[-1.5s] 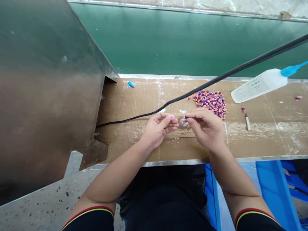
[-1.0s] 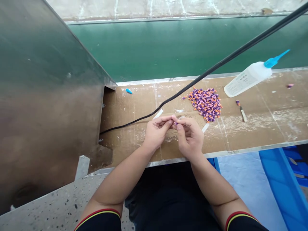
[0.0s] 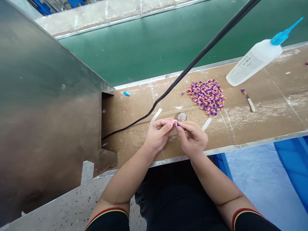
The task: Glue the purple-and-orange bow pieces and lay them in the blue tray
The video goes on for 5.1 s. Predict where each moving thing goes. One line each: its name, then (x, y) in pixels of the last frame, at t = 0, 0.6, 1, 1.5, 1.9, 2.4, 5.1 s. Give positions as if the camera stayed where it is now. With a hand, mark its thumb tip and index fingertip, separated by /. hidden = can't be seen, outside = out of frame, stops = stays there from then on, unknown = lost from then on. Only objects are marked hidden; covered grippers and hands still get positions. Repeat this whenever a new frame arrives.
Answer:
purple-and-orange bow piece: (176, 124) (176, 123) (178, 123) (180, 123) (180, 123) (192, 125) hidden
small pink piece: (173, 122) (174, 122) (176, 121) (178, 121) (177, 123) (190, 124) hidden
left hand: (174, 124)/(173, 125) (175, 124)/(174, 124) (177, 125)/(178, 123) (179, 127)/(180, 123) (176, 125)/(176, 121) (176, 125)/(177, 121) (179, 117)/(174, 117)
right hand: (178, 126)/(175, 123) (178, 125)/(176, 124) (179, 125)/(176, 124) (181, 125)/(179, 124) (180, 125)/(178, 121) (194, 127)/(190, 125) (260, 139)/(265, 139)

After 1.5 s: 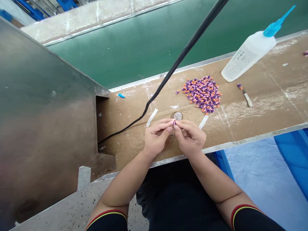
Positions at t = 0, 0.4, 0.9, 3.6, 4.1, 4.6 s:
white glue bottle with blue nozzle: (250, 55) (250, 55) (250, 55) (250, 55) (250, 55) (235, 98)
purple-and-orange bow piece: (174, 123) (174, 124) (187, 125) hidden hidden hidden
small pink piece: (172, 122) (171, 123) (185, 124) hidden hidden hidden
left hand: (173, 127)/(174, 124) (169, 126)/(170, 121) (169, 126)/(171, 121) (172, 118)/(168, 118) (161, 116)/(165, 119) (155, 120)/(164, 120)
right hand: (175, 125)/(173, 124) (175, 126)/(172, 122) (189, 126)/(185, 125) (260, 134)/(264, 134) (258, 75)/(293, 57) (221, 100)/(226, 89)

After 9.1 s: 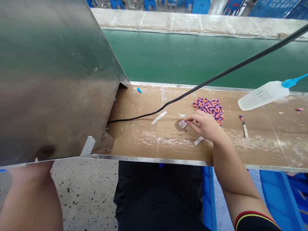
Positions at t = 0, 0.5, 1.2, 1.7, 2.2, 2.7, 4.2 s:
purple-and-orange bow piece: (185, 121) (184, 121) (182, 138) (176, 140) (174, 139) stops
small pink piece: hidden (137, 162) (172, 137) (171, 137) (169, 135) (170, 135) (173, 136)
right hand: (186, 121)/(183, 123) (186, 121)/(183, 122) (185, 139)/(183, 137) (179, 142)/(177, 141) (176, 141)/(174, 139) stops

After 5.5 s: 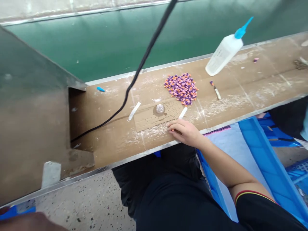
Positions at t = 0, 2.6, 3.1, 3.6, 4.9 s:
right hand: (173, 130)/(171, 131) (176, 99)/(175, 100) (175, 97)/(173, 99) (159, 99)/(155, 98) (161, 104)/(155, 105)

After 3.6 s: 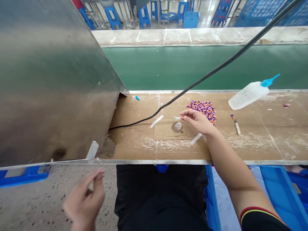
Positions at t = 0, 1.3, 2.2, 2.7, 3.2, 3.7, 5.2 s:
purple-and-orange bow piece: (182, 117) (179, 122) (180, 120) (185, 117) (173, 128) stops
small pink piece: hidden (167, 122) (167, 121) (167, 121) (168, 124) (170, 124) (173, 126)
right hand: (182, 118)/(178, 116) (182, 122)/(177, 122) (182, 121)/(178, 120) (186, 119)/(183, 117) (175, 129)/(172, 126) stops

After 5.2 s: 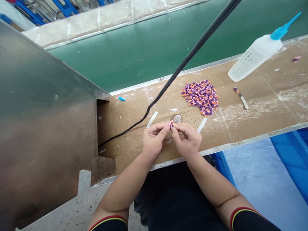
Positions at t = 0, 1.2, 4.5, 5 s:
right hand: (173, 127)/(170, 126) (175, 127)/(171, 126) (268, 112)/(260, 110) (181, 95)/(180, 93)

